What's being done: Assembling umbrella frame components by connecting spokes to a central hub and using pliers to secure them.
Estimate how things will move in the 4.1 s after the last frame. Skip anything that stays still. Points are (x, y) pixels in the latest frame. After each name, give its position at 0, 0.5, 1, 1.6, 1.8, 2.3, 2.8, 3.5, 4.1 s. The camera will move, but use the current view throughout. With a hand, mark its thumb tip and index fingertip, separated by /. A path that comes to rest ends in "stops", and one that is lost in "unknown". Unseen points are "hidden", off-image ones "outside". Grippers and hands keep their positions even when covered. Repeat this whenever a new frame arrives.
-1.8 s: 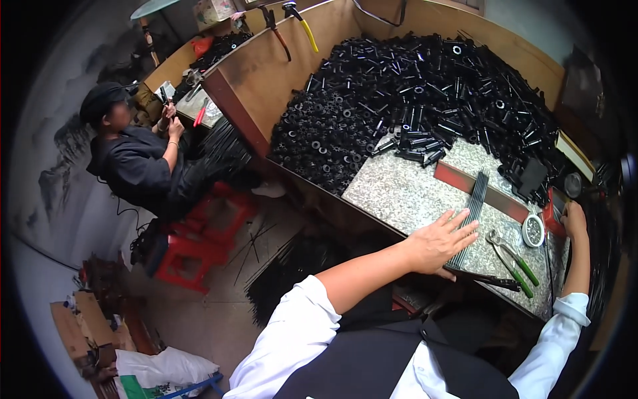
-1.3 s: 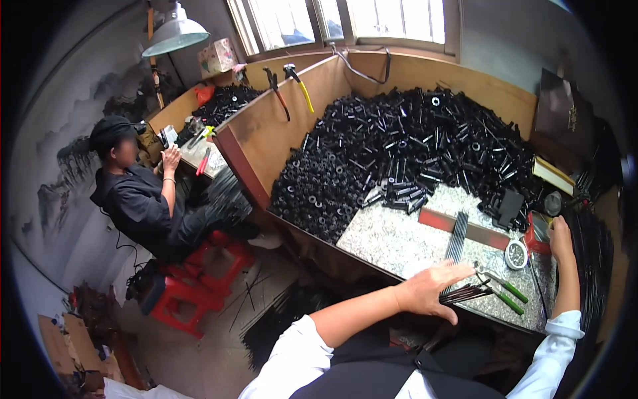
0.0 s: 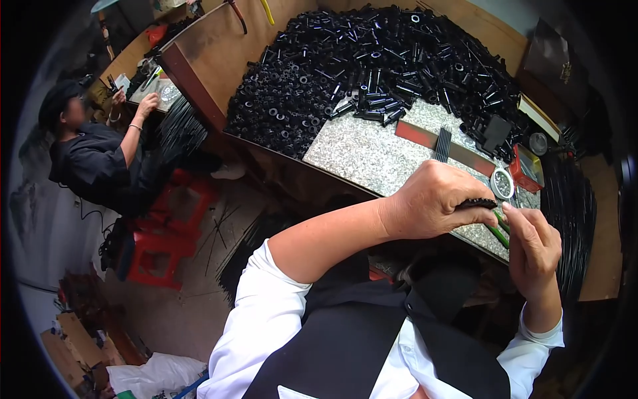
bundle of black umbrella ribs: (469, 204) (467, 207) (470, 213) (466, 214) (471, 216) (474, 218) (471, 219) (466, 218) (472, 216)
thin metal wire: (501, 207) (484, 212) (496, 205) (495, 197) (499, 200) (501, 203) hidden hidden hidden
left hand: (489, 220)/(489, 203) (467, 222)/(471, 201) (478, 209)/(482, 195) (472, 199)/(479, 185) (479, 203)/(485, 190) (481, 203)/(486, 193) (479, 208)/(482, 191) (473, 215)/(476, 186) (477, 203)/(475, 179)
right hand: (518, 224)/(510, 205) (504, 239)/(504, 216) (508, 233)/(510, 211) (499, 235)/(502, 204) (508, 234)/(514, 206) (509, 233)/(516, 209) (507, 231)/(511, 203) (503, 224)/(507, 195) (505, 224)/(508, 193)

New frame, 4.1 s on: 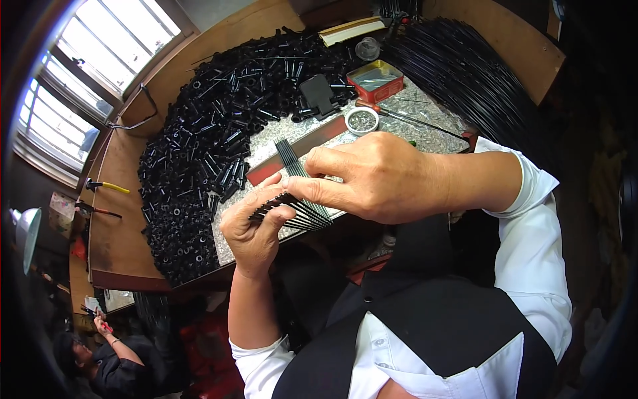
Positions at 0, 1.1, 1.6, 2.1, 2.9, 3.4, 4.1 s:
bundle of black umbrella ribs: (307, 213) (294, 214) (311, 203) (291, 189) (314, 213) (336, 206) (343, 203)
left hand: (293, 206)/(283, 186) (328, 217)/(315, 190) (340, 235)/(321, 189) (312, 178)/(306, 179) (283, 225)/(306, 213) (280, 217)/(269, 198) (337, 208)/(314, 157)
right hand: (328, 193)/(291, 181) (308, 205)/(268, 187) (275, 174)/(273, 166) unknown

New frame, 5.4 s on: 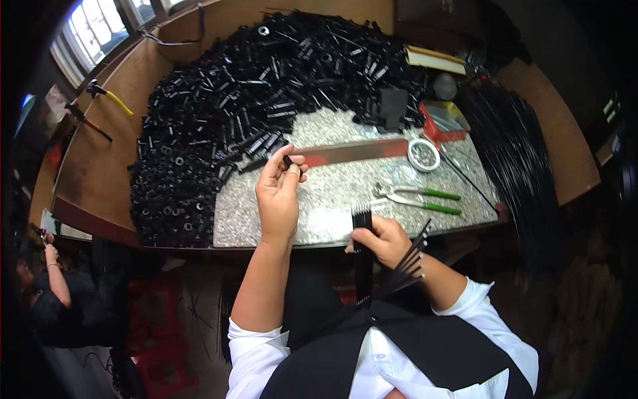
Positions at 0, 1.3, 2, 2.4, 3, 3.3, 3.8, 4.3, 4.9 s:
bundle of black umbrella ribs: (365, 264) (362, 273) stops
thin metal wire: (359, 210) (347, 210) (333, 214) (334, 214) (333, 216) (332, 216) (332, 216) (331, 217) (332, 223)
small black plastic hub: (289, 163) (322, 201) (327, 202) (330, 204) (329, 204) (329, 204) (332, 206) (332, 207) (333, 212)
left hand: (295, 163)/(293, 144) (318, 203)/(319, 184) (324, 205)/(327, 186) (325, 206)/(326, 188) (324, 206)/(326, 188) (326, 207)/(327, 189) (327, 210)/(331, 193) (337, 225)/(334, 206) (337, 229)/(337, 212)
right hand: (354, 232)/(353, 238) (347, 232)/(342, 239) (348, 232)/(344, 241) (347, 236)/(343, 242) (345, 237)/(341, 242) (345, 236)/(341, 244) (345, 237)/(337, 237) (344, 239)/(339, 237) (345, 245)/(352, 250)

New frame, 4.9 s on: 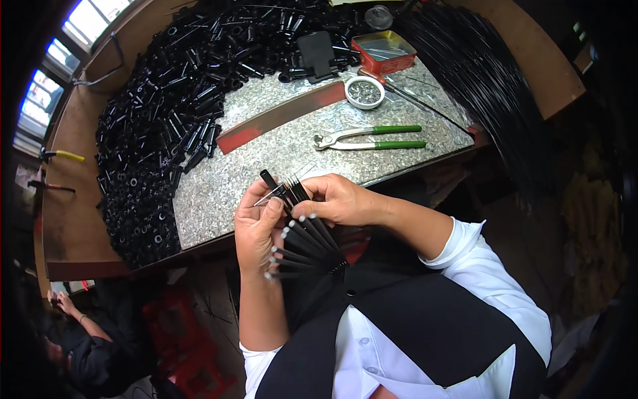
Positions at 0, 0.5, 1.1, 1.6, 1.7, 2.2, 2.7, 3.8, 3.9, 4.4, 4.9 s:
bundle of black umbrella ribs: (319, 239) (310, 242) (311, 241) (313, 242) (314, 239) (301, 234) (316, 243) (317, 252) (318, 253) (315, 249) (317, 245)
thin metal wire: (273, 194) (272, 190) (279, 191) (281, 183) (281, 181) (276, 181) (287, 181) hidden hidden hidden hidden
small black plastic hub: (270, 182) (261, 183) (270, 186) (274, 177) (276, 174) (272, 173) (283, 173) hidden hidden hidden hidden
black plastic runner sleeve: hidden hidden hidden hidden hidden hidden (260, 102) (271, 165) stops
left hand: (278, 199)/(276, 181) (258, 198)/(276, 186) (264, 198)/(288, 181) (267, 189)/(291, 169) (268, 186)/(292, 166) (265, 187)/(288, 167) (276, 187)/(300, 166) unknown
right hand: (293, 213)/(306, 215) (287, 215)/(311, 215) (292, 218)/(304, 220) (285, 133)/(284, 127) (252, 125)/(250, 120) (235, 112)/(231, 112) (264, 109)/(246, 80) (278, 172)/(249, 154) (279, 176)/(252, 160) (278, 182)/(258, 145) (288, 202)/(288, 181)

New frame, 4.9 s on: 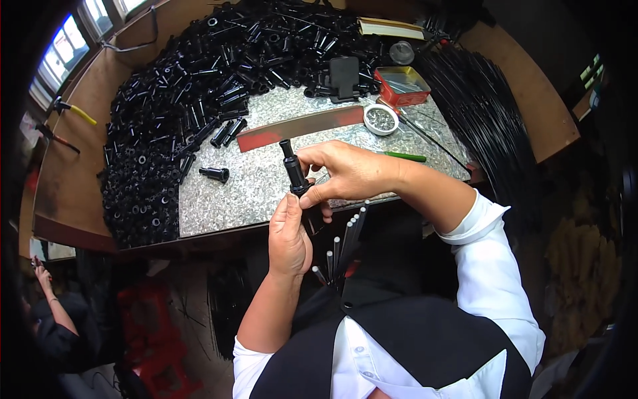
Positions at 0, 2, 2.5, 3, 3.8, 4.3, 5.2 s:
bundle of black umbrella ribs: (324, 249) (298, 235) (293, 233) (229, 227) (228, 243) (216, 235) (225, 245)
thin metal wire: hidden (290, 196) (287, 197) (268, 206) (236, 223) (232, 226) (226, 231)
black plastic runner sleeve: (293, 168) (258, 179) (254, 178) (200, 193) (209, 225) (197, 221) (206, 233)
left hand: (289, 194)/(314, 187) (272, 210)/(287, 175) (269, 208)/(288, 175) (227, 219)/(216, 204) (216, 240)/(214, 209) (224, 221)/(203, 203) (235, 228)/(222, 223)
right hand: (306, 204)/(308, 185) (299, 218)/(298, 227) (294, 220)/(300, 228) (243, 231)/(256, 225) (239, 247)/(255, 245) (230, 234)/(241, 233) (241, 244)/(249, 234)

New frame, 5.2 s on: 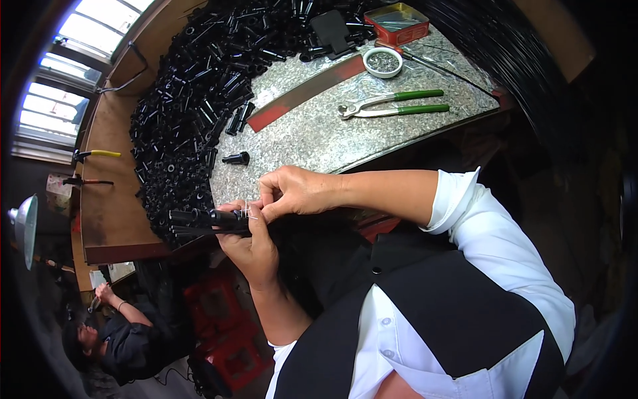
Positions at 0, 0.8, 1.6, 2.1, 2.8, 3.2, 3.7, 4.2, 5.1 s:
bundle of black umbrella ribs: (249, 224) (264, 219) (260, 225) (263, 223) (271, 217) (276, 213) (269, 212) (268, 220) (268, 219)
thin metal wire: (249, 211) hidden (271, 218) (278, 213) (287, 207) (291, 205) hidden hidden hidden
black plastic runner sleeve: (229, 217) (222, 211) (248, 221) (255, 217) (261, 205) (267, 201) (261, 202) (261, 212) (265, 210)
green-handled pliers: (389, 105) (377, 107) (321, 157) (332, 200) (340, 210) (347, 208) (336, 195) (339, 200) (345, 201)
left hand: (254, 207)/(241, 205) (249, 201)/(254, 199) (291, 238)/(263, 193) (293, 239)/(287, 194) (309, 227)/(297, 198) (316, 221)/(302, 199) (306, 228)/(290, 185) (310, 230)/(281, 196) (292, 226)/(285, 202)
right hand: (264, 220)/(272, 209) (400, 122)/(408, 108) (356, 144)/(357, 127) (376, 200)/(369, 187) (381, 229)/(370, 207) (386, 223)/(385, 217) (374, 206)/(361, 193) (365, 213)/(374, 196) (383, 205)/(375, 174)

